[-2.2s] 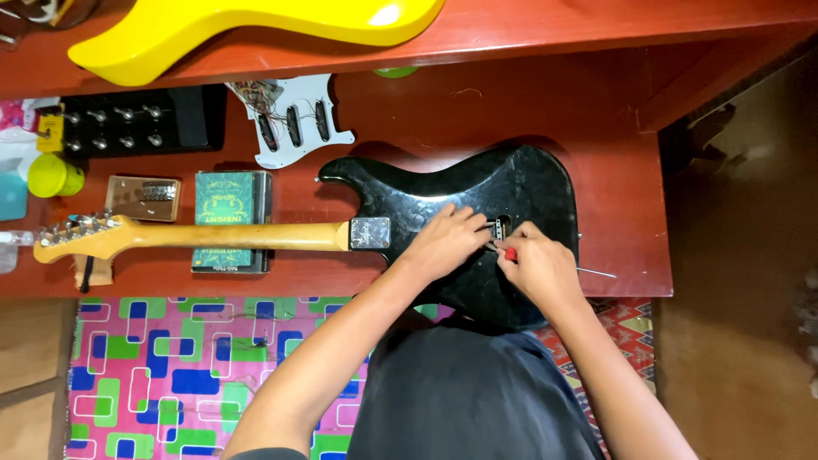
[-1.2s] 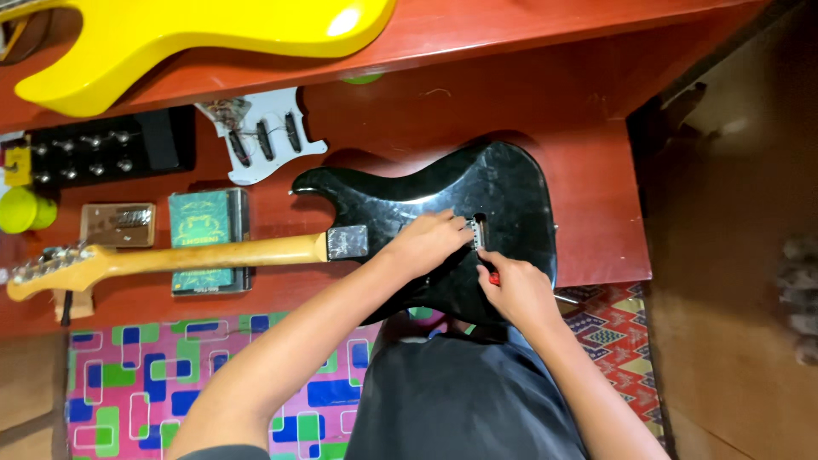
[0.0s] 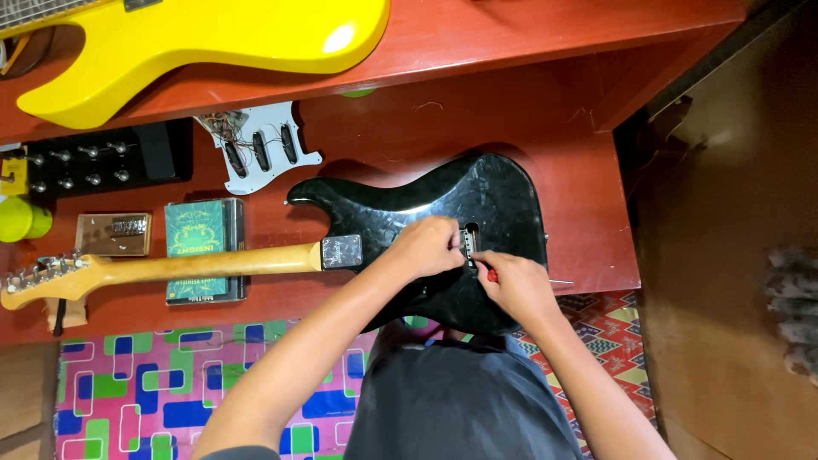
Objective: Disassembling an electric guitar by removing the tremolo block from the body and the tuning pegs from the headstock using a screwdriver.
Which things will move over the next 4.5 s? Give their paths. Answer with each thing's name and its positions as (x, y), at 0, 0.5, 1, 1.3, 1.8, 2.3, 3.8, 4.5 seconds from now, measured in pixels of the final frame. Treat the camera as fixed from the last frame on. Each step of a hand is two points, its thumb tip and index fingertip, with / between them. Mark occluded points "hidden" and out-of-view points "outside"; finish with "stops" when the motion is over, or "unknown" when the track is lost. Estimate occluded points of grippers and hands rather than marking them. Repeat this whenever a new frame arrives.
red-handled screwdriver: (495, 275) (467, 246) (458, 245) (466, 242) (456, 256) (481, 243) (498, 258) (129, 312)
gray metal tremolo block: (469, 245) hidden hidden hidden hidden (466, 242) (437, 256) (51, 315)
bunch of metal tremolo springs: hidden (386, 231) (405, 243) (391, 262) (413, 240) (389, 253) (380, 269) (34, 300)
left hand: (455, 256)/(449, 252) (386, 234)/(391, 228) (425, 235)/(432, 236) (377, 232)/(391, 249) (411, 217)/(439, 230) (397, 239)/(410, 252) (390, 249)/(394, 248) (45, 277)/(66, 289)
right hand: (480, 265)/(471, 254) (461, 251)/(461, 249) (437, 253)/(437, 245) (456, 248)/(453, 245) (433, 267)/(433, 256) (475, 242)/(470, 233) (462, 260)/(459, 246) (93, 323)/(108, 311)

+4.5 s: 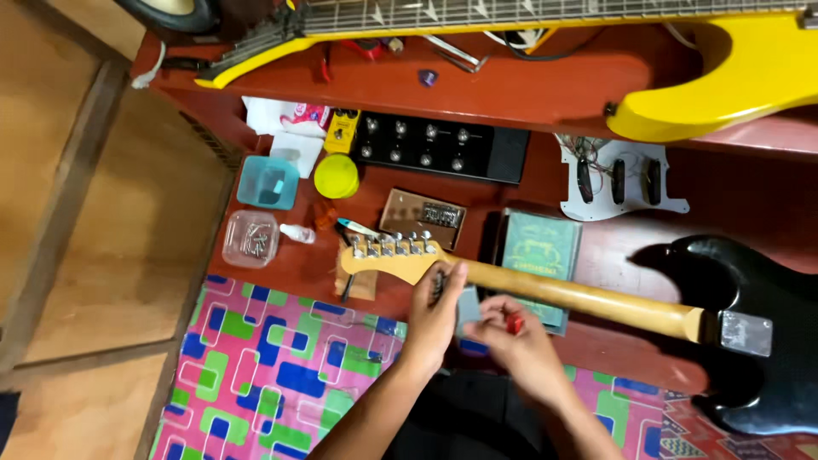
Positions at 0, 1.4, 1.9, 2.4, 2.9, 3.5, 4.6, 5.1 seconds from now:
red-handled screwdriver: (515, 326) (317, 286) (462, 232) (481, 250) (520, 257) (540, 264) (786, 409) (766, 354)
gray metal tremolo block: (468, 310) (297, 284) (438, 232) (444, 218) (447, 224) (450, 231) stops
bunch of metal tremolo springs: (437, 285) (276, 244) (263, 240) stops
left hand: (460, 266)/(460, 281) (267, 247)/(274, 232) (259, 224)/(261, 225) (417, 218)/(423, 198) (425, 221)/(429, 202) (392, 201)/(401, 193) (603, 317)/(601, 282) (601, 324)/(518, 288)
right hand: (472, 324)/(481, 314) (288, 277)/(301, 284) (428, 222)/(447, 201) (439, 214)/(447, 226) (449, 237)/(464, 240) (487, 236)/(494, 232) (697, 402)/(710, 402) (666, 346)/(675, 305)

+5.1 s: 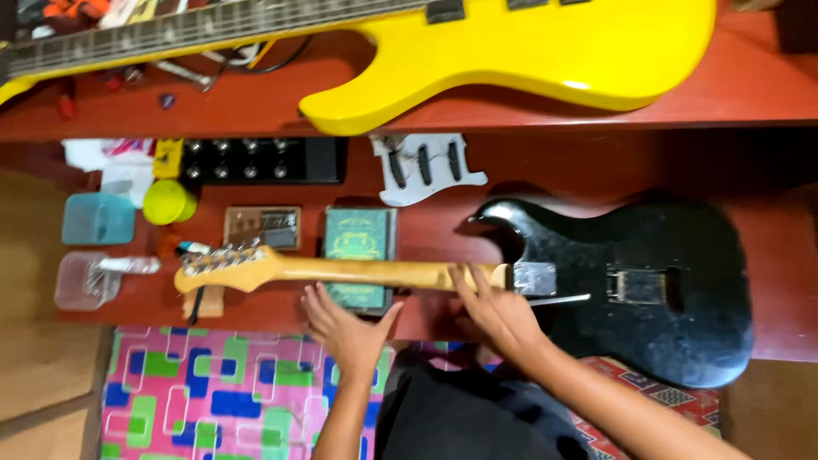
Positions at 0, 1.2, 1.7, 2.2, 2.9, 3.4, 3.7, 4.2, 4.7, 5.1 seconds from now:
red-handled screwdriver: (527, 303) (403, 299) (306, 278) (314, 287) (296, 274) (255, 266) (233, 268) (229, 269) (235, 269) (237, 265)
left hand: (401, 302)/(319, 283) (366, 345)/(369, 314) (278, 279)/(284, 264) (286, 278)/(290, 278) (262, 274)/(271, 269) (236, 271)/(244, 259) (242, 269)/(214, 266) (217, 278)/(212, 259) (215, 269)/(220, 262) (215, 272)/(217, 256)
right hand: (457, 311)/(455, 274) (374, 290)/(363, 290) (280, 271)/(293, 274) (294, 279)/(305, 287) (275, 268)/(289, 276) (274, 274)/(268, 265) (248, 274)/(241, 262) (256, 278)/(256, 266) (252, 279)/(254, 255) (262, 272)/(263, 256)

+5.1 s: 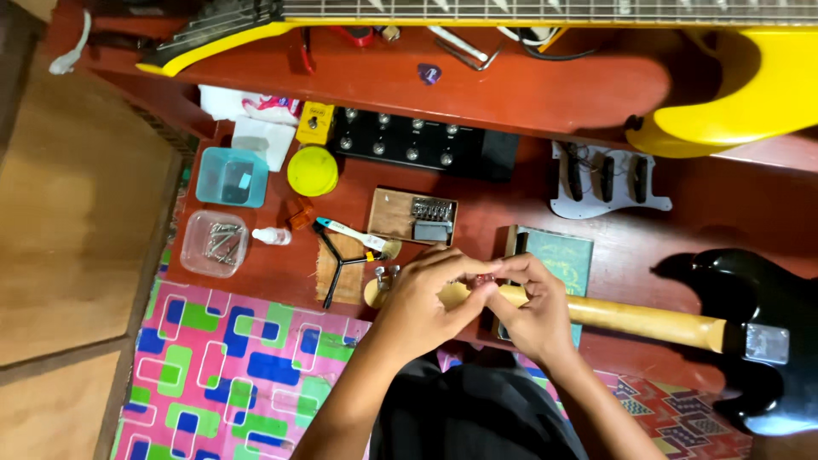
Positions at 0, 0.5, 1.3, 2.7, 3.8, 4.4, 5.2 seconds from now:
red-handled screwdriver: (483, 280) (493, 277) (487, 273) (495, 282) (504, 277) (503, 274) (548, 285)
left hand: (492, 293)/(497, 275) (494, 279)/(498, 261) (498, 287)/(501, 268) (466, 282)/(481, 269) (462, 286)/(459, 281) (462, 282)/(461, 272) (451, 281)/(468, 283)
right hand: (482, 285)/(491, 268) (491, 281)/(495, 262) (490, 284)/(501, 248) (482, 288)/(494, 254) (488, 284)/(489, 271) (496, 281)/(494, 254) (546, 289)/(551, 266)

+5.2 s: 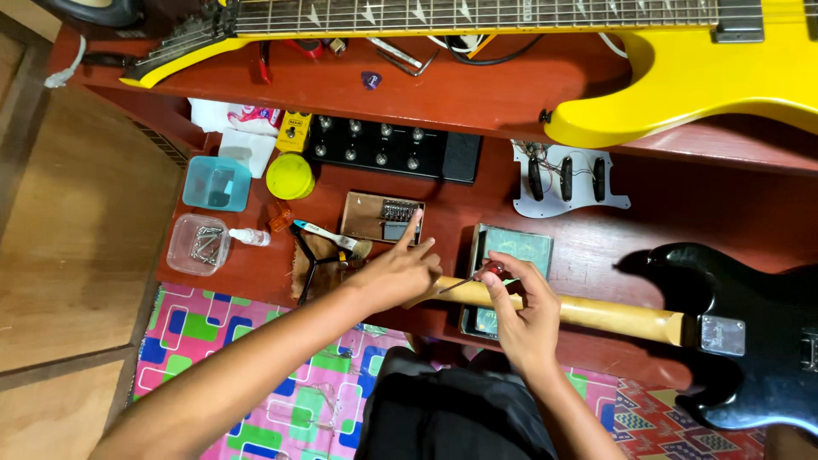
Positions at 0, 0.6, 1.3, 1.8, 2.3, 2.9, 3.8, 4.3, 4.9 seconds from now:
red-handled screwdriver: (489, 270) (495, 265) (516, 271) (521, 274) (448, 289) hidden hidden hidden (229, 258)
blue plastic container: (216, 183) (216, 183) (216, 183) (216, 183) (216, 183) (215, 181) (205, 174) (142, 225) (210, 263)
clear plastic container of screws: (198, 244) (198, 244) (198, 244) (198, 244) (198, 244) (198, 244) (229, 254) (244, 211) (209, 190)
left hand: (415, 275)/(432, 277) (430, 283)/(434, 278) (429, 278)/(428, 281) (427, 280)/(423, 281) (399, 317)/(398, 314) (194, 180)/(197, 181) (185, 199)/(186, 205) (113, 257)/(123, 255) (175, 285)/(183, 291)
right hand: (488, 274)/(492, 252) (492, 269)/(498, 247) (512, 271)/(522, 250) (515, 275)/(527, 255) (448, 291)/(439, 283) (205, 267)/(201, 249) (196, 290)/(217, 287) (234, 255)/(236, 266) (227, 259)/(225, 226)

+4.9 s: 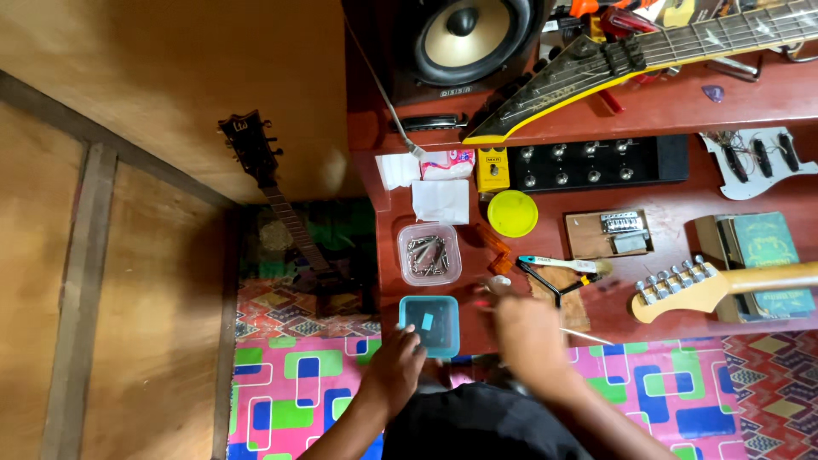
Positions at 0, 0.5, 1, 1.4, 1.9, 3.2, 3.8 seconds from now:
red-handled screwdriver: (505, 310) (569, 322) (516, 288) (600, 290) (539, 257) (816, 285) (800, 278)
blue plastic container: (429, 326) (441, 308) (443, 300) stops
small white-capped bottle: (500, 282) (500, 282) (498, 282) (549, 280) (516, 261) (529, 253) (529, 253)
black Y-shaped wrench: (559, 293) (557, 293) (540, 289) stops
left hand: (411, 359)/(418, 363) (428, 336)/(433, 338) (452, 343)/(451, 319) (462, 352)/(458, 330) (469, 351)/(468, 332) (759, 280)/(732, 275) (709, 280)/(714, 279)
right hand: (503, 311)/(480, 278) (547, 316)/(567, 298) (488, 300)/(505, 267) (551, 296)/(552, 274) (513, 256)/(532, 267) (801, 267)/(793, 297) (780, 263)/(779, 292)

